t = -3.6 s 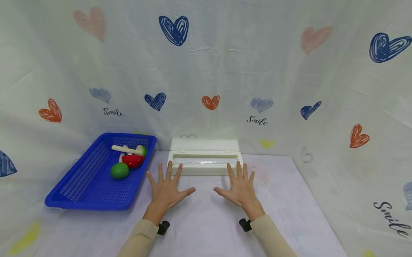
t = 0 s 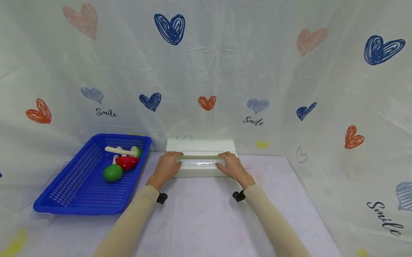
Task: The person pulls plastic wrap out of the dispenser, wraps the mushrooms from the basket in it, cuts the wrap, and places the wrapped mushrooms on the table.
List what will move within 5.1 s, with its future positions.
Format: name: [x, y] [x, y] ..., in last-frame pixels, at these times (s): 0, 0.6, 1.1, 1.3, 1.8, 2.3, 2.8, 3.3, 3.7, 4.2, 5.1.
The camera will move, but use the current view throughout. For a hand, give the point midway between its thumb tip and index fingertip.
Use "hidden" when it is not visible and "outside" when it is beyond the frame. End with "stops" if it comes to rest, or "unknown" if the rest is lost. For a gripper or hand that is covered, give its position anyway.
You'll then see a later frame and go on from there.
sheet of clear plastic wrap: [200, 164] [200, 164] [199, 163] [199, 163] [199, 163] [199, 163] [200, 162] [200, 161] [200, 161] [200, 161] [200, 156]
left hand: [179, 160] [178, 160] [176, 160] [177, 161] [174, 159] [179, 160] [178, 161] [176, 157] [176, 156] [175, 160] [175, 152]
right hand: [215, 161] [215, 164] [216, 162] [216, 162] [217, 160] [218, 160] [219, 159] [220, 153] [220, 159] [220, 159] [222, 152]

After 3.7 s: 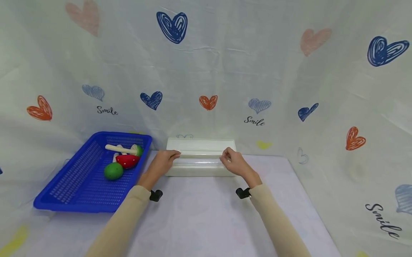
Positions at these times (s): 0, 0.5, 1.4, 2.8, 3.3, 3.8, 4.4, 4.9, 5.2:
sheet of clear plastic wrap: [200, 161] [201, 161] [201, 155] [202, 156] [202, 168] [202, 186] [200, 194] stops
left hand: [177, 155] [176, 159] [175, 151] [173, 153] [171, 180] [171, 209] [170, 221] [170, 222] [165, 221]
right hand: [220, 158] [220, 159] [223, 152] [228, 154] [230, 174] [228, 202] [225, 215] [223, 213] [226, 208]

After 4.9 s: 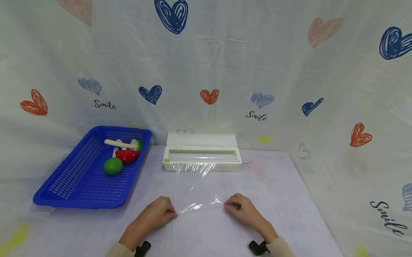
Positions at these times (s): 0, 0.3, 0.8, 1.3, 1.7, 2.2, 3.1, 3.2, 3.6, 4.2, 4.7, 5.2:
green-capped toy mushroom with long white stem: [127, 145] [127, 145] [127, 145] [127, 145] [127, 145] [127, 145] [129, 145] [129, 145] [126, 146] [120, 135] [132, 137] [165, 153]
left hand: [171, 218] [166, 217] [162, 203] [135, 165] [128, 152] [126, 136] [117, 141] [116, 142] [112, 149] [105, 140] [117, 142] [150, 157]

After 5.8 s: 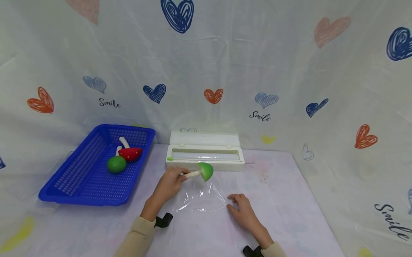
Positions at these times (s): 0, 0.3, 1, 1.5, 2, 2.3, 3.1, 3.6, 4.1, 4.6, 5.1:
green-capped toy mushroom with long white stem: [198, 173] [206, 180] [214, 186] [214, 186] [214, 187] [213, 187] [214, 186] [214, 186] [215, 187] [212, 185] [210, 183]
sheet of clear plastic wrap: [202, 194] [202, 194] [206, 193] [207, 193] [206, 193] [207, 193] [208, 193] [207, 192] [207, 186] stops
left hand: [186, 177] [194, 183] [201, 189] [202, 190] [202, 191] [202, 191] [202, 189] [202, 190] [202, 190] [202, 189] [198, 188]
right hand: [226, 205] [226, 205] [233, 205] [236, 207] [233, 204] [233, 203] [233, 204] [231, 204] [232, 193] [219, 178] [215, 178]

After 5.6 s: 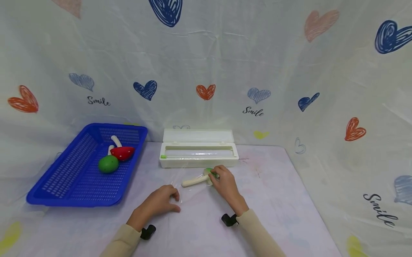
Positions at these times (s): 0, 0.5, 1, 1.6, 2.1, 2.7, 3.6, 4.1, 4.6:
green-capped toy mushroom with long white stem: [200, 179] [201, 179] [201, 179] [202, 174] [199, 168] [200, 161] [203, 157] [206, 153] [208, 151]
sheet of clear plastic wrap: [194, 184] [193, 182] [196, 177] [198, 174] [196, 168] [198, 160] [200, 156] [202, 153] [204, 150]
left hand: [176, 208] [171, 190] [181, 172] [188, 182] [180, 171] [184, 167] [184, 164] [185, 161] [186, 160]
right hand: [208, 176] [206, 177] [206, 178] [205, 174] [207, 171] [206, 163] [210, 159] [214, 155] [217, 154]

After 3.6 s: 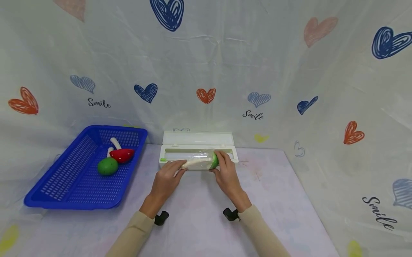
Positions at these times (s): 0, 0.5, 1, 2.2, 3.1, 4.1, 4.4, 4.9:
green-capped toy mushroom with long white stem: [203, 161] [207, 157] [209, 155] [206, 182] [197, 177] stops
sheet of clear plastic wrap: [200, 158] [202, 156] [204, 153] [199, 177] [191, 179] [182, 182] stops
left hand: [184, 167] [185, 164] [186, 162] [185, 189] [171, 175] [167, 161] stops
right hand: [210, 161] [214, 158] [217, 157] [212, 183] [205, 177] [182, 157] [169, 158] [160, 159]

